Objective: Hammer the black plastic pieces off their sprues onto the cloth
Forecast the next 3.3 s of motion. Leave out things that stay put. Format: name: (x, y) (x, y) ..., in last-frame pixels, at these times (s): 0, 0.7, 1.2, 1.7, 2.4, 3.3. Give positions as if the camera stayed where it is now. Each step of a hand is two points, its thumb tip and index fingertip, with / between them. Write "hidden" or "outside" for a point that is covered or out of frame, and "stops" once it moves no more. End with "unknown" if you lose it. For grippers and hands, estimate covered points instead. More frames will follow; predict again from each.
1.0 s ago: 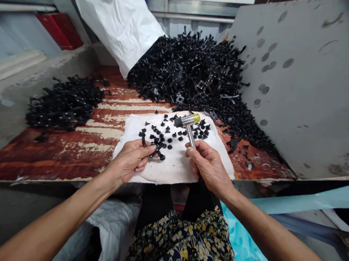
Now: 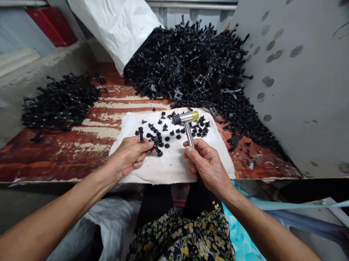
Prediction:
small mallet with yellow and black head: (189, 134) (183, 135) (174, 143) (200, 134) (198, 139) (195, 141)
black four-armed plastic frame: (149, 146) (148, 144) (147, 147) (149, 157) (161, 161) (160, 160)
left hand: (154, 143)/(149, 144) (155, 142)/(148, 140) (157, 144)/(148, 141) (156, 143)/(150, 150) (165, 147)/(163, 157) (166, 149)/(157, 158)
right hand: (185, 146)/(184, 147) (193, 154)/(178, 133) (193, 160)/(173, 138) (203, 149)/(196, 130) (202, 150)/(195, 137) (202, 152)/(194, 137)

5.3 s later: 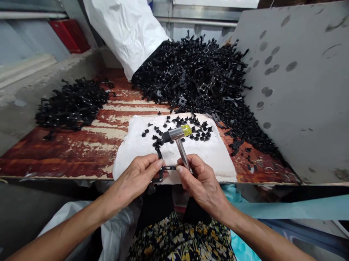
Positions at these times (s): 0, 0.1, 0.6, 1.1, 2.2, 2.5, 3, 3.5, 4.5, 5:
small mallet with yellow and black head: (182, 152) (179, 151) (191, 146) (191, 148) (164, 141) (167, 142) (247, 133) (250, 132) stops
black four-armed plastic frame: (160, 169) (157, 166) (144, 153) (145, 153) (139, 155) (139, 154) (72, 99) (104, 116) stops
small black plastic pin: hidden hidden hidden hidden hidden hidden hidden (156, 146) (166, 150) (166, 150)
small black plastic pin: hidden hidden hidden hidden hidden hidden hidden hidden (153, 142) (155, 150)
left hand: (173, 159)/(163, 172) (169, 156)/(158, 167) (155, 151)/(145, 157) (155, 151)/(143, 156) (152, 152)/(141, 155) (152, 153)/(141, 157) (92, 95)/(88, 104) (153, 147)/(157, 148) (153, 145)/(156, 147) (152, 148)/(154, 148)
right hand: (178, 165)/(177, 168) (179, 163)/(178, 167) (190, 155)/(189, 162) (190, 157)/(190, 163) (182, 155)/(164, 139) (181, 154)/(166, 139) (248, 142)/(244, 135) (252, 139)/(249, 138) (251, 138)/(250, 135) unknown

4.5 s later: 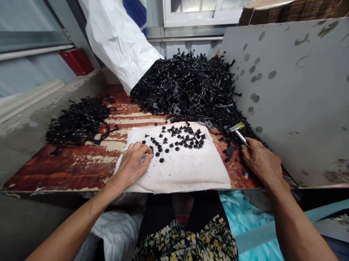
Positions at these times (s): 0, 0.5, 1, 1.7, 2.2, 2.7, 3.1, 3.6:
small black plastic pin: (150, 153) (152, 160) stops
left hand: (150, 155)/(152, 157) (149, 158)/(151, 159) (145, 151)/(147, 155) (149, 146)/(151, 150) (145, 154)/(150, 153) (150, 152)/(153, 154) (146, 151)/(151, 153) (140, 152)/(143, 155)

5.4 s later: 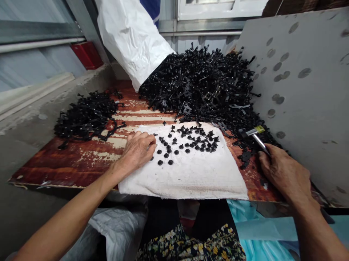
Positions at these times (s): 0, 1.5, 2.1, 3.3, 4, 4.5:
small mallet with yellow and black head: hidden (262, 142) (261, 143) (272, 141) (265, 142) (263, 141)
black four-armed plastic frame: hidden hidden hidden (242, 99) (237, 111) (249, 126)
left hand: (152, 144)/(153, 148) (174, 139)/(171, 144) (172, 136)/(171, 141) (249, 104)/(243, 96) (244, 113)/(241, 98) (252, 135)/(252, 116)

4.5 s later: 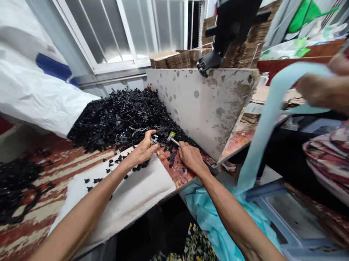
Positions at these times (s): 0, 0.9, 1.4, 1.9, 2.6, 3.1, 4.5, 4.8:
small mallet with yellow and black head: (177, 143) (174, 187) (140, 207) (124, 210) (146, 221) stops
black four-armed plastic frame: (155, 140) (165, 215) (134, 235) (99, 244) (73, 240) (68, 243) (62, 234) (66, 230)
left hand: (158, 146)/(157, 132) (166, 236)/(149, 185) (134, 236)/(140, 252) (98, 235)/(108, 244) (80, 215)/(84, 226) (69, 226)/(75, 219) (75, 215)/(64, 230) (79, 212)/(67, 228)
right hand: (176, 153)/(178, 148) (164, 199)/(168, 195) (131, 227)/(138, 223) (115, 226)/(120, 217) (142, 225)/(140, 228) (142, 227)/(141, 227) (139, 231)/(142, 226) (139, 231)/(143, 226)

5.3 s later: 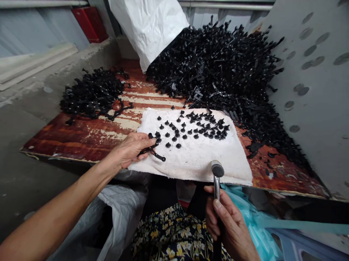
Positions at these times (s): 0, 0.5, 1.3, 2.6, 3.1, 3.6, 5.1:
small mallet with yellow and black head: (217, 189) (215, 189) (181, 133) (183, 131) (184, 132) (202, 139) (197, 147)
black four-armed plastic frame: (150, 149) (148, 148) (147, 147) (145, 150) (166, 158) (152, 149) (155, 145)
left hand: (163, 142)/(150, 147) (160, 141)/(150, 147) (157, 142)/(150, 146) (158, 145)/(151, 146) (163, 159)/(160, 155) (162, 145)/(158, 148) (162, 141)/(156, 140)
right hand: (215, 197)/(204, 189) (213, 197)/(202, 187) (196, 156)/(183, 130) (189, 148)/(179, 136) (178, 149)/(179, 149) (200, 154)/(197, 157) (206, 164)/(198, 155)

